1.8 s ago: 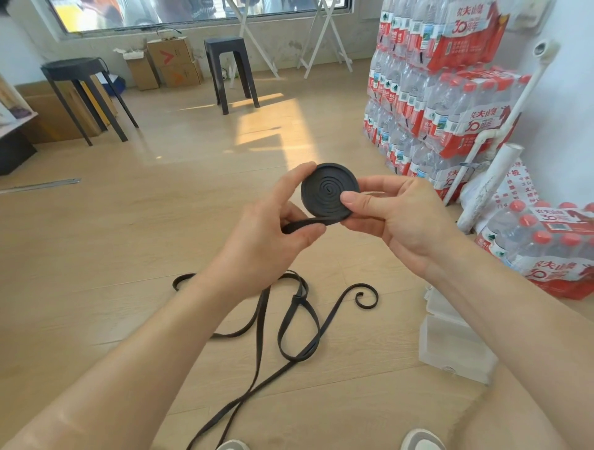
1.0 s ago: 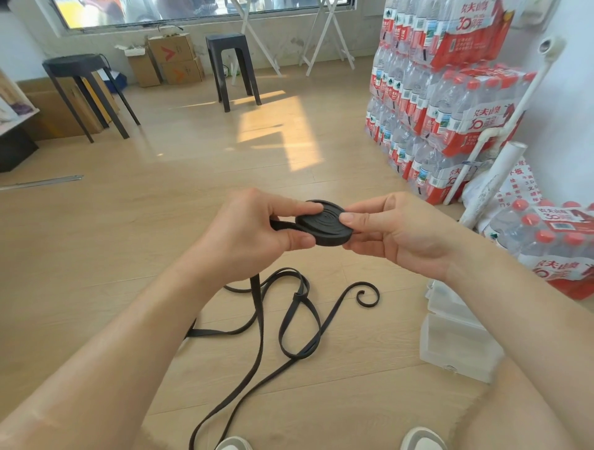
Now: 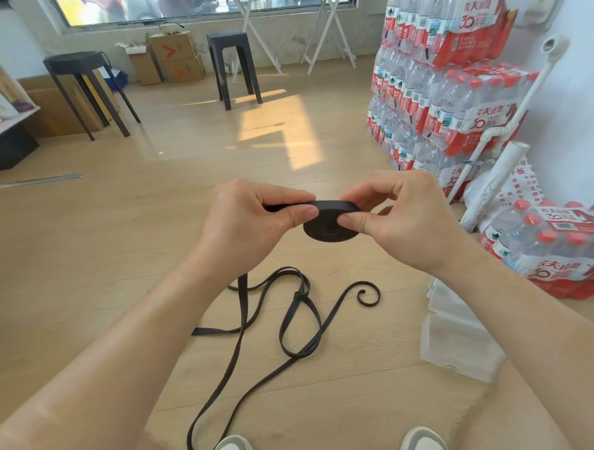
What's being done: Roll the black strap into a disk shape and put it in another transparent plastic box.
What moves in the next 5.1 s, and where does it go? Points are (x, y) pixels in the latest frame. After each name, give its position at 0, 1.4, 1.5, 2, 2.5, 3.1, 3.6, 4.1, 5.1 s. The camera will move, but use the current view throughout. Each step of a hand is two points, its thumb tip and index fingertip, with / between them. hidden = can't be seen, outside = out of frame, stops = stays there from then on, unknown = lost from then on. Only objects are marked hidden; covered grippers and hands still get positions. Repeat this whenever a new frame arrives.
black strap: (330, 222) (320, 236) (323, 228) (311, 224) (318, 235) (318, 228) (324, 201) (319, 194) (303, 198)
left hand: (315, 208)/(315, 193) (305, 224)/(315, 209) (311, 219)/(313, 202) (293, 217)/(301, 202) (309, 227)/(303, 213) (300, 220)/(297, 208) (304, 210)/(290, 195) (297, 205)/(287, 182) (277, 208)/(273, 182)
right hand: (338, 218)/(335, 205) (334, 232)/(334, 223) (338, 224)/(338, 215) (326, 229)/(323, 214) (328, 231)/(324, 223) (332, 226)/(330, 217) (339, 210)/(341, 201) (329, 207)/(333, 196) (325, 225)/(322, 159)

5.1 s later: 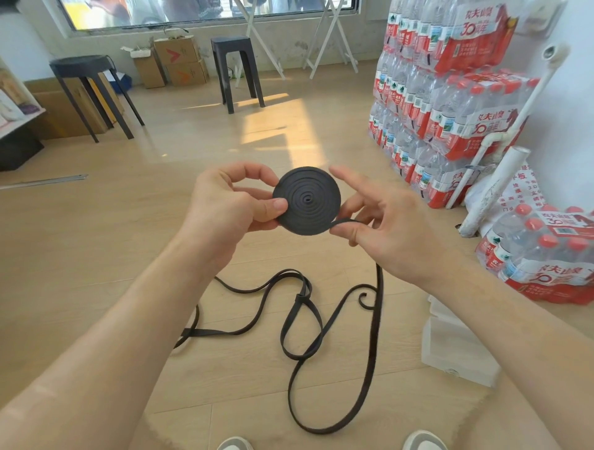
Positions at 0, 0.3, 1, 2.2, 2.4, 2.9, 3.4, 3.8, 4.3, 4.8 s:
black strap: (307, 200) (307, 223) (333, 223) (304, 220) (302, 218) (301, 219) (313, 221) (311, 236) (308, 220) (309, 210)
left hand: (282, 210)/(279, 185) (282, 223)/(282, 201) (306, 223)/(327, 218) (285, 206)/(293, 196) (283, 204)/(291, 194) (281, 206)/(285, 196) (289, 214)/(306, 198) (305, 221)/(315, 216) (297, 207)/(303, 196) (293, 200)/(294, 191)
right hand: (329, 228)/(326, 163) (325, 255)/(315, 190) (333, 232)/(321, 231) (335, 204)/(331, 208) (333, 207)/(321, 192) (323, 208)/(324, 209) (331, 218)/(327, 211) (325, 228)/(317, 211) (333, 216)/(332, 199) (333, 213)/(332, 194)

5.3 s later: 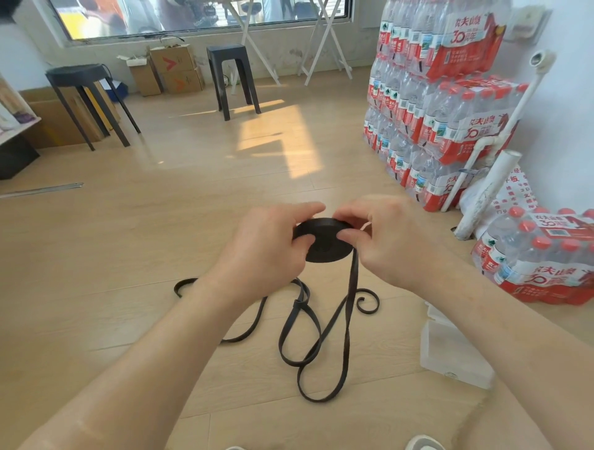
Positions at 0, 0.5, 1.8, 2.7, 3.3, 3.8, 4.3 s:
black strap: (325, 240) (316, 233) (324, 234) (311, 224) (307, 222) (320, 254) (308, 234)
left hand: (312, 234)/(331, 208) (304, 220)/(313, 211) (310, 228)/(327, 199) (299, 210)/(303, 198) (292, 209)/(295, 199) (316, 245)/(329, 238) (297, 221)/(306, 209)
right hand: (340, 232)/(330, 223) (336, 230)/(335, 214) (338, 230)/(336, 226) (330, 228)/(328, 215) (327, 224)/(325, 211) (329, 251)/(330, 248) (327, 237)/(327, 221)

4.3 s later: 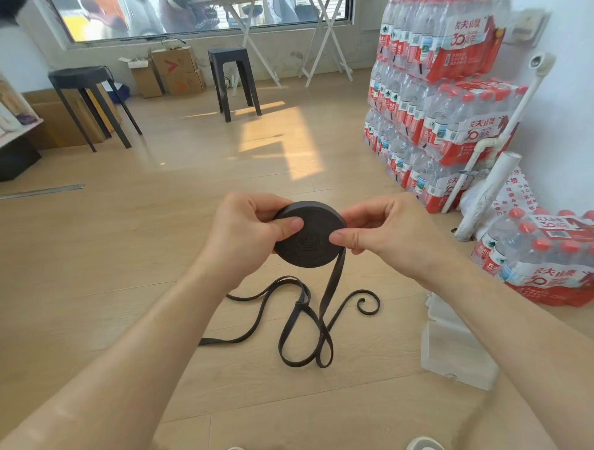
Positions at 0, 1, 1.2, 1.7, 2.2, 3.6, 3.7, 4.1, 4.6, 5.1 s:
black strap: (309, 235) (313, 233) (322, 252) (310, 241) (308, 226) (313, 242) (312, 240) (311, 236) (307, 225) (328, 241)
left hand: (298, 222)/(307, 211) (297, 228)/(305, 217) (314, 246)/(328, 237) (303, 230)/(313, 225) (295, 218)/(300, 208) (305, 235)/(314, 225) (304, 232)/(312, 222) (300, 228)/(307, 215) (294, 218)/(297, 209) (314, 285)/(339, 184)
right hand: (328, 238)/(328, 223) (332, 234)/(326, 222) (329, 248)/(327, 246) (328, 237)/(320, 222) (333, 233)/(331, 215) (335, 238)/(334, 225) (335, 239)/(332, 222) (338, 238)/(333, 220) (334, 227)/(329, 203) (352, 232)/(342, 219)

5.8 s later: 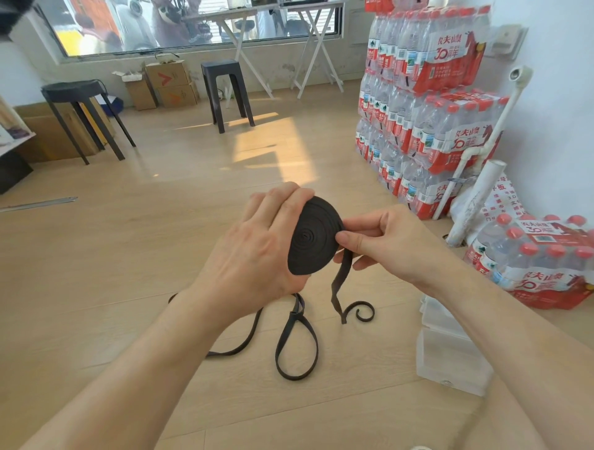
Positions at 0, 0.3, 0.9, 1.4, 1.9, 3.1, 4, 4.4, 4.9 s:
black strap: (309, 236) (309, 231) (318, 256) (308, 263) (302, 255) (305, 247) (310, 253) (307, 243) (320, 275)
left hand: (309, 270)/(308, 193) (311, 269)/(302, 188) (310, 241)/(316, 222) (291, 249)/(297, 249) (285, 245)/(295, 238) (281, 245)/(290, 234) (297, 241)/(307, 234) (291, 232)/(296, 222) (313, 255)/(325, 242)
right hand: (336, 238)/(324, 230) (334, 232)/(324, 229) (330, 246)/(328, 246) (315, 261)/(308, 237) (322, 252)/(316, 234) (326, 240)/(319, 232) (325, 241)/(326, 226) (330, 237)/(325, 222) (322, 260)/(315, 254)

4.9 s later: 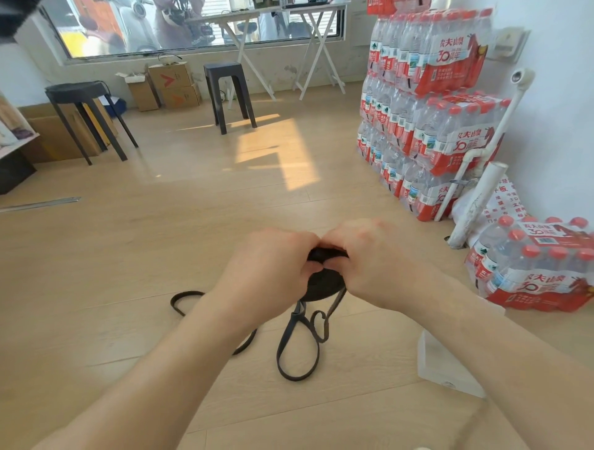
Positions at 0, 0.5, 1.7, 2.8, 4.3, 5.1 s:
black strap: (323, 275) (311, 259) (307, 265) (311, 254) (311, 238) (316, 257)
left hand: (316, 255)/(328, 242) (299, 242)/(311, 232) (292, 245)/(301, 241) (300, 237)/(309, 235) (287, 229)/(290, 216) (303, 239)/(317, 233)
right hand: (325, 260)/(318, 254) (326, 248)/(325, 233) (324, 256)/(321, 240) (330, 243)/(330, 233) (341, 243)/(338, 220) (334, 244)/(331, 232)

